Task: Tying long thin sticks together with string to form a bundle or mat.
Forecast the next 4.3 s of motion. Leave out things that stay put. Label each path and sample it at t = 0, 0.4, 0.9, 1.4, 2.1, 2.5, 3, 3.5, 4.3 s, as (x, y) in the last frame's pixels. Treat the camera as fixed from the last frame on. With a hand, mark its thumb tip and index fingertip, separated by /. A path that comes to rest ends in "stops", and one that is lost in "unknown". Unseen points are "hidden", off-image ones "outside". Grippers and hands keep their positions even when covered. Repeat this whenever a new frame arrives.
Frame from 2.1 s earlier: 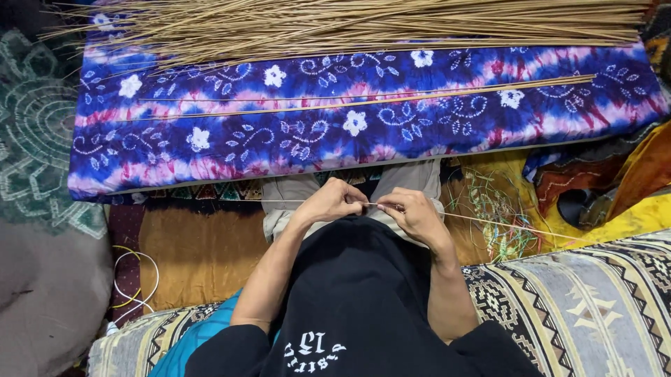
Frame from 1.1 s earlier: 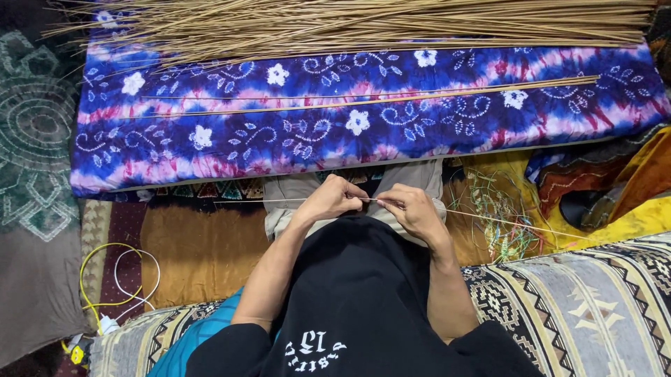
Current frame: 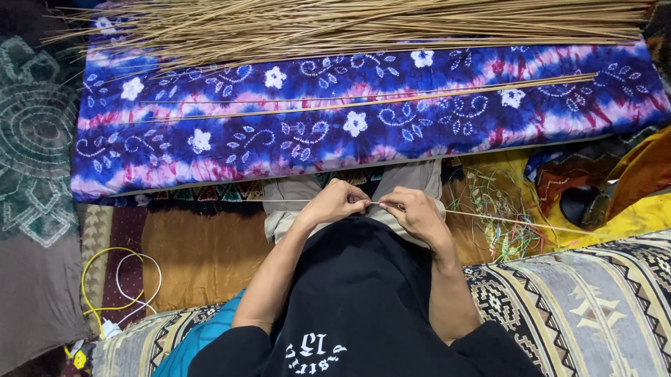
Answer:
left hand: (361, 205)/(369, 204) (357, 204)/(368, 202) (353, 205)/(368, 199) (354, 205)/(371, 199) (358, 189)/(364, 188) (359, 184)/(353, 188) (357, 199)/(359, 198) stops

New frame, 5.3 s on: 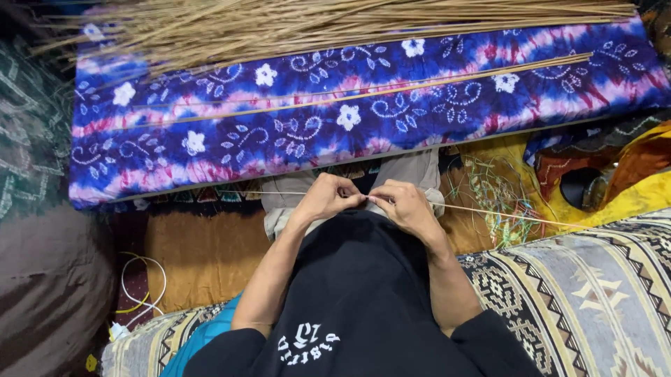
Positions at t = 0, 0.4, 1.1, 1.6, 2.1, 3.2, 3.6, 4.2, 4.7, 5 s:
long thin tan stick: (449, 206) (448, 203) (446, 208) (450, 214) (447, 212) (447, 211) (446, 212) (449, 227) (455, 222) (458, 218)
left hand: (357, 199)/(359, 198) (353, 199)/(355, 198) (351, 203)/(355, 201) (349, 200)/(351, 200) (349, 199)/(356, 197) (351, 201)/(354, 201) (346, 202)/(355, 202) (360, 212)/(362, 212) (365, 218)/(366, 214) (368, 210)/(370, 207)
right hand: (374, 200)/(371, 197) (373, 201)/(368, 198) (372, 204)/(366, 200) (368, 203)/(363, 198) (370, 201)/(366, 197) (369, 203)/(364, 199) (370, 203)/(365, 199) (435, 341)/(399, 281) outside (422, 272)/(448, 261)

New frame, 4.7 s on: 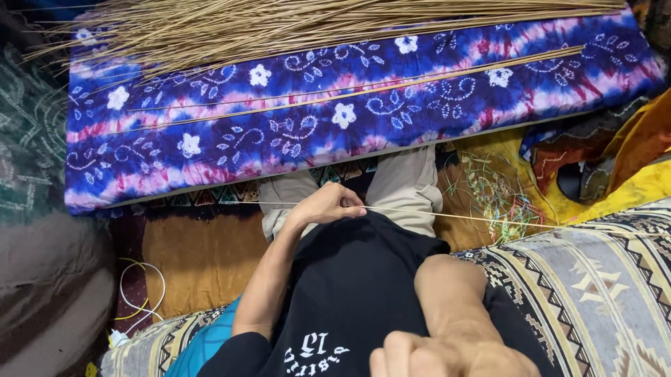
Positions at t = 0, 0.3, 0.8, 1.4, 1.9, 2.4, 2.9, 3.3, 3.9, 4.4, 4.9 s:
left hand: (360, 214)/(361, 210) (363, 205)/(365, 202) (356, 199)/(359, 203) (354, 196)/(356, 195) (354, 196)/(352, 195) (359, 198)/(352, 196) (355, 202)/(347, 202) (344, 202)/(351, 199) (356, 206)/(359, 207) stops
right hand: (519, 374)/outside (409, 256)/(436, 246) (374, 207)/(369, 203) (372, 199)/(368, 196) (370, 198)/(367, 198) (369, 199)/(364, 196) (368, 204)/(358, 201) (367, 203)/(360, 201) (370, 205)/(367, 206) (372, 203)/(368, 203) (372, 206)/(371, 207)

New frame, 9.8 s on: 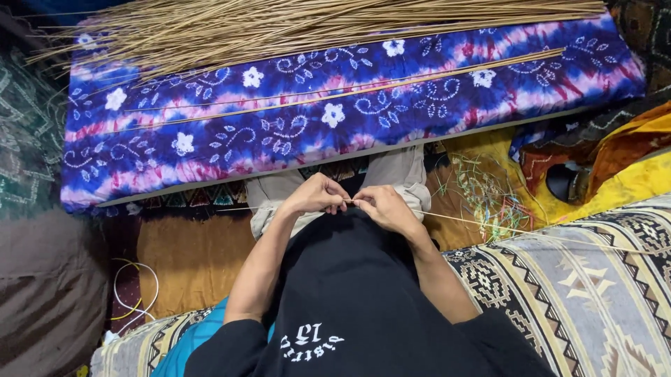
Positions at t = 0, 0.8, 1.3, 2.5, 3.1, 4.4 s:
long thin tan stick: (447, 217) (445, 214) (445, 217) (448, 212) (454, 212) (335, 177)
left hand: (338, 204)/(345, 205) (339, 202)/(342, 207) (345, 200)/(344, 200) (308, 195)/(304, 196) (290, 189)/(290, 190) (314, 177)/(315, 180)
right hand: (359, 204)/(356, 204) (358, 206)/(355, 207) (363, 204)/(360, 205) (391, 207)/(384, 206) (396, 200)/(387, 203) (382, 182)/(378, 183)

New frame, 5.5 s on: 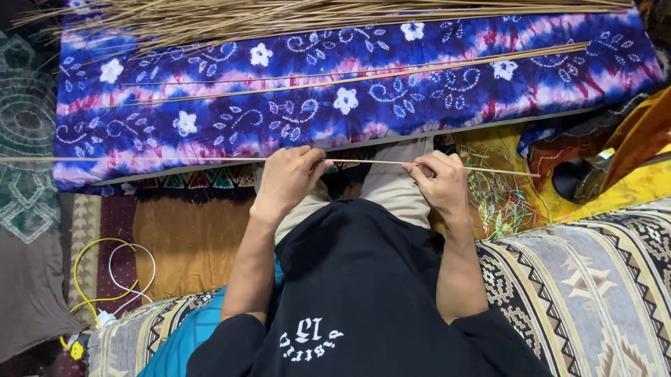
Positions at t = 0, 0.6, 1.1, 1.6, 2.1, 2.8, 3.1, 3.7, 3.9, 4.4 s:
long thin tan stick: (275, 159) (294, 106) (331, 71) (335, 69) (358, 70) stops
long thin tan stick: hidden hidden hidden hidden outside (393, 3) (395, 6) (403, 24) (400, 56) (394, 158)
left hand: (327, 163)/(322, 160) (310, 99)/(312, 94) (298, 65)/(303, 63) (303, 63)/(304, 49) (304, 14)/(306, 9) (305, 13)/(309, 8) (307, 14)/(307, 13) (288, 32)/(287, 33) (278, 65)/(276, 67) (310, 152)/(307, 156)
right hand: (402, 165)/(413, 167) (431, 86)/(439, 87) (425, 35)/(431, 34) (419, 32)/(424, 22) (398, 5)/(398, 0) (392, 9)/(395, 7) (393, 10)/(399, 10) (399, 38)/(398, 35) (383, 64)/(384, 64) (353, 162)/(348, 157)

